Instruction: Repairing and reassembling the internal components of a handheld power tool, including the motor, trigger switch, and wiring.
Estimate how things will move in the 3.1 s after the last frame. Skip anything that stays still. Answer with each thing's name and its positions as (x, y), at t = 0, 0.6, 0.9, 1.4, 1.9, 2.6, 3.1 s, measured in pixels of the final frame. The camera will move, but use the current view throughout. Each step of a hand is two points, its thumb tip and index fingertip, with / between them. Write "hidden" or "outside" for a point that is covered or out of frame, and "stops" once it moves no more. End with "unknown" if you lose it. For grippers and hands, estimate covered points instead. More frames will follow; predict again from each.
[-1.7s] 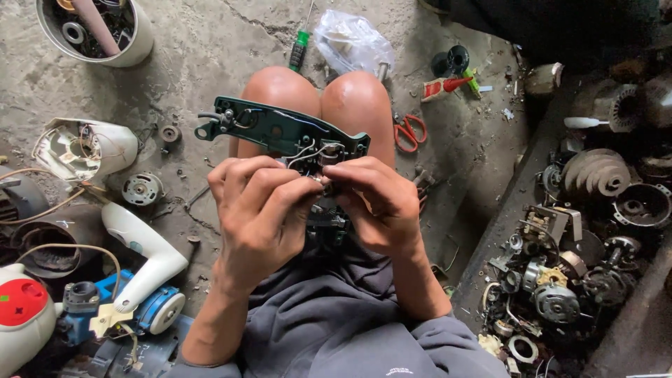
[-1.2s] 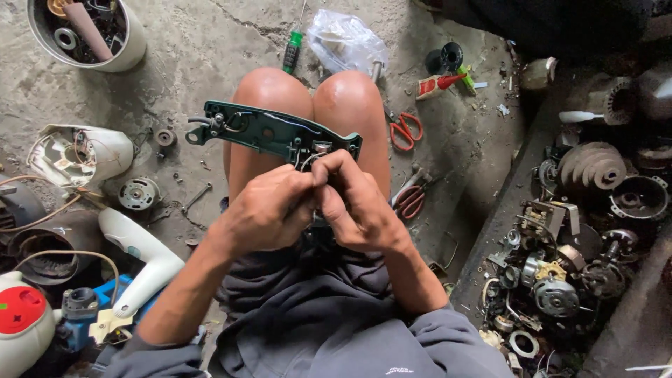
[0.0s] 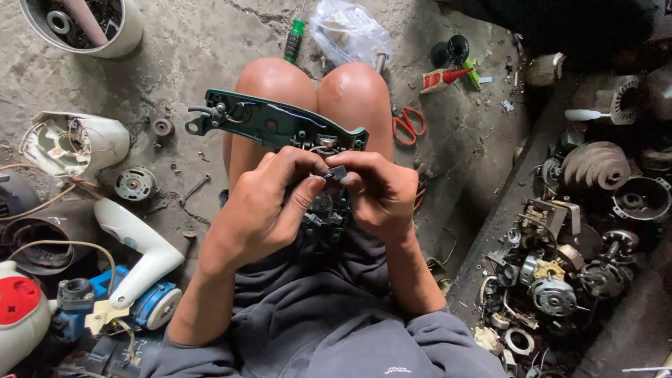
small black carbon brush holder: (336, 174) (341, 175) (343, 172) (329, 191) hidden hidden hidden
green power tool housing with motor: (296, 134) (296, 134) (296, 134) (296, 134) (296, 134) (297, 134) (281, 138)
left hand: (318, 183)/(326, 169) (329, 186)/(331, 174) (334, 188)/(332, 176) (308, 199)/(319, 188) (287, 119)/(258, 116) (310, 120)/(295, 126) (277, 207)/(272, 178)
right hand: (339, 174)/(331, 162) (348, 172)/(329, 169) (351, 166)/(334, 170) (315, 205)/(330, 180) (295, 163)/(299, 167) (314, 145)/(321, 176) (306, 154)/(304, 148)

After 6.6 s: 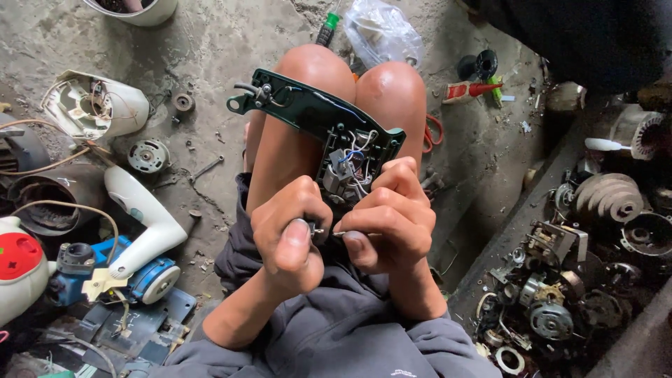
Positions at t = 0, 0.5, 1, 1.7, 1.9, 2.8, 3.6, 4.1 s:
small black carbon brush holder: (313, 230) (315, 230) (292, 211) (269, 220) (274, 214) (284, 194) (296, 213) (298, 213)
left hand: (305, 219)/(326, 227) (302, 217)/(324, 224) (322, 226)/(315, 225) (325, 180)/(292, 222) (316, 171)/(291, 214) (311, 202)/(302, 198) (314, 207)/(310, 207) (315, 210)/(312, 206)
right hand: (346, 239)/(332, 226) (341, 236)/(335, 229) (351, 217)/(342, 215) (334, 188)/(328, 188) (334, 174)/(331, 181) (333, 198)/(340, 185) (327, 216)/(324, 206) (327, 215)/(325, 206)

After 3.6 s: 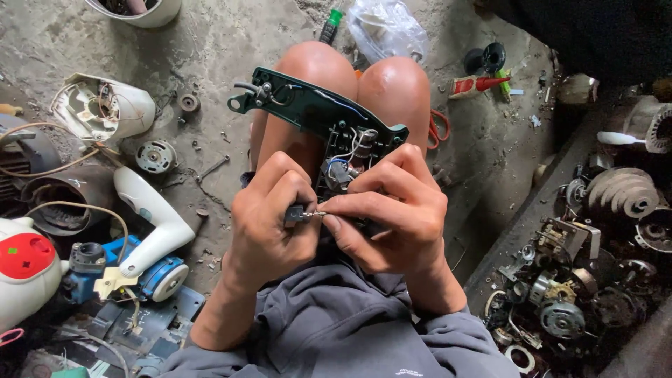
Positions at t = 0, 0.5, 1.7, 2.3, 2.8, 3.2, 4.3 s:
small black carbon brush holder: (296, 213) (299, 214) (310, 210) (316, 213) (317, 211) (318, 208) (310, 190)
left hand: (315, 207)/(310, 207) (315, 210)/(312, 206) (314, 200)/(312, 198) (316, 203)/(315, 199) (323, 205)/(320, 196) (315, 200)/(317, 196) (305, 203)/(308, 177)
right hand: (327, 217)/(325, 207) (328, 215)/(325, 206) (328, 216)/(328, 209) (329, 216)/(330, 211) (338, 214)/(339, 209) (334, 210)/(334, 204) (337, 185)/(342, 174)

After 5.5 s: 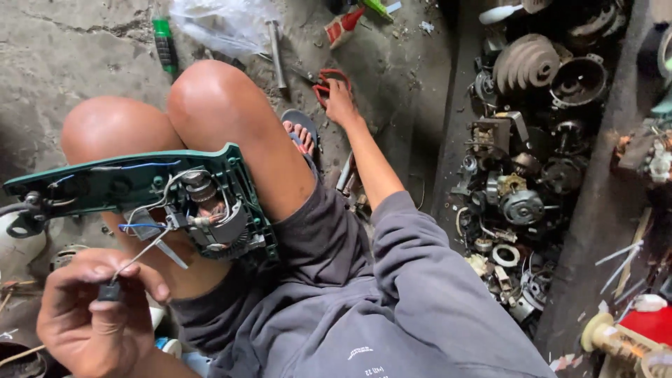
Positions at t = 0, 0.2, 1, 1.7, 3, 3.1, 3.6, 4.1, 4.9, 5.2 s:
red-handled scissors: (321, 82) (322, 101) (257, 310) (213, 325) (224, 321) (229, 320) (218, 317) (199, 318) (215, 309) (217, 303)
small black carbon brush holder: (109, 291) (152, 267) (148, 275) (155, 279) (162, 286) (162, 287) (164, 279) (172, 284) stops
left hand: (99, 302)/(103, 273) (141, 280)/(146, 258) (147, 285)/(143, 261) (161, 286)/(144, 268) (166, 298)/(150, 279) (166, 299)/(150, 280) (168, 287)/(151, 273) (180, 288)/(159, 279) stops
right hand: (327, 99)/(328, 80) (318, 102)/(321, 99) (286, 325)/(230, 295) (210, 349)/(203, 289) (212, 325)/(219, 319) (215, 322)/(220, 319) (200, 351)/(217, 316) (178, 351)/(205, 307) (192, 313)/(214, 312) (194, 301)/(214, 312)

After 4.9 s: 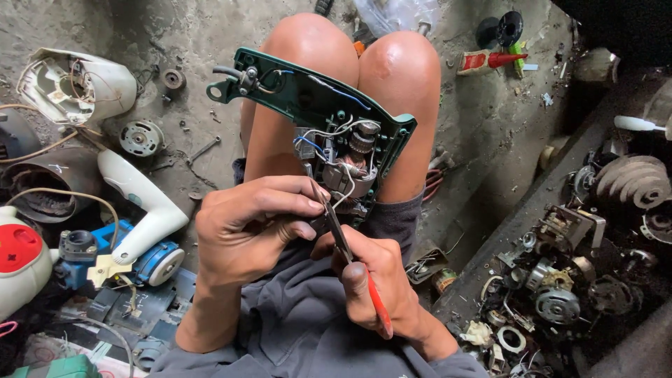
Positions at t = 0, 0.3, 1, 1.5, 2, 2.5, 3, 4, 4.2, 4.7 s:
red-handled scissors: (353, 265) (354, 260) (387, 283) (377, 280) (373, 274) (371, 261) (417, 297) (431, 182) (479, 181) (479, 181)
small black carbon brush holder: (318, 224) (318, 222) (319, 219) (321, 220) (322, 225) (318, 215) (301, 198) (278, 189) (282, 202) (275, 216)
trigger switch with lever and blue wire: (304, 144) (304, 144) (304, 144) (304, 144) (304, 144) (304, 144) (304, 144) (304, 144) (304, 144) (344, 138)
left hand: (318, 232)/(314, 211) (317, 230)/(313, 211) (314, 226)/(308, 212) (324, 230)/(312, 214) (325, 233)/(313, 215) (318, 220)/(308, 207) (298, 205)/(293, 190) (258, 202)/(271, 179) (270, 213)/(273, 197) (259, 227)/(257, 212)
right hand: (347, 260)/(320, 261) (341, 247)/(321, 261) (377, 286)/(313, 236) (353, 284)/(323, 252) (356, 263)/(327, 266) (333, 248)/(327, 257) (387, 310)/(361, 258) (426, 152)/(433, 150) (441, 162)/(438, 155) (280, 147)/(273, 128)

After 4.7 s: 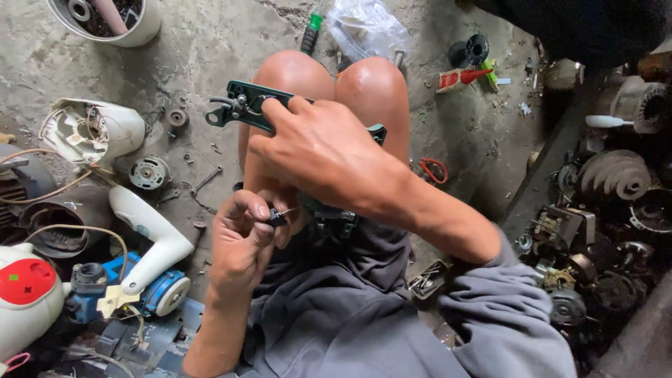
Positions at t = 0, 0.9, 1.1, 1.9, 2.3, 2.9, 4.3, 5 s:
small black carbon brush holder: (276, 217) (293, 186) (302, 168) (320, 172) (327, 176) (340, 186) hidden (325, 147)
trigger switch with lever and blue wire: (331, 146) (386, 131) (384, 124) (342, 81) stops
left hand: (263, 226)/(261, 216) (282, 192)/(276, 185) (295, 173)/(291, 154) (306, 173)/(307, 156) (317, 176)/(316, 160) (336, 189)/(333, 167) (321, 143)/(340, 135) (314, 152)/(308, 141)
right hand: (278, 159)/(271, 144) (390, 129)/(370, 121) (387, 133)/(386, 112) (342, 173)/(343, 155) (339, 176)/(340, 170) (344, 191)/(354, 182) (354, 140)/(337, 119) (339, 152)/(333, 135)

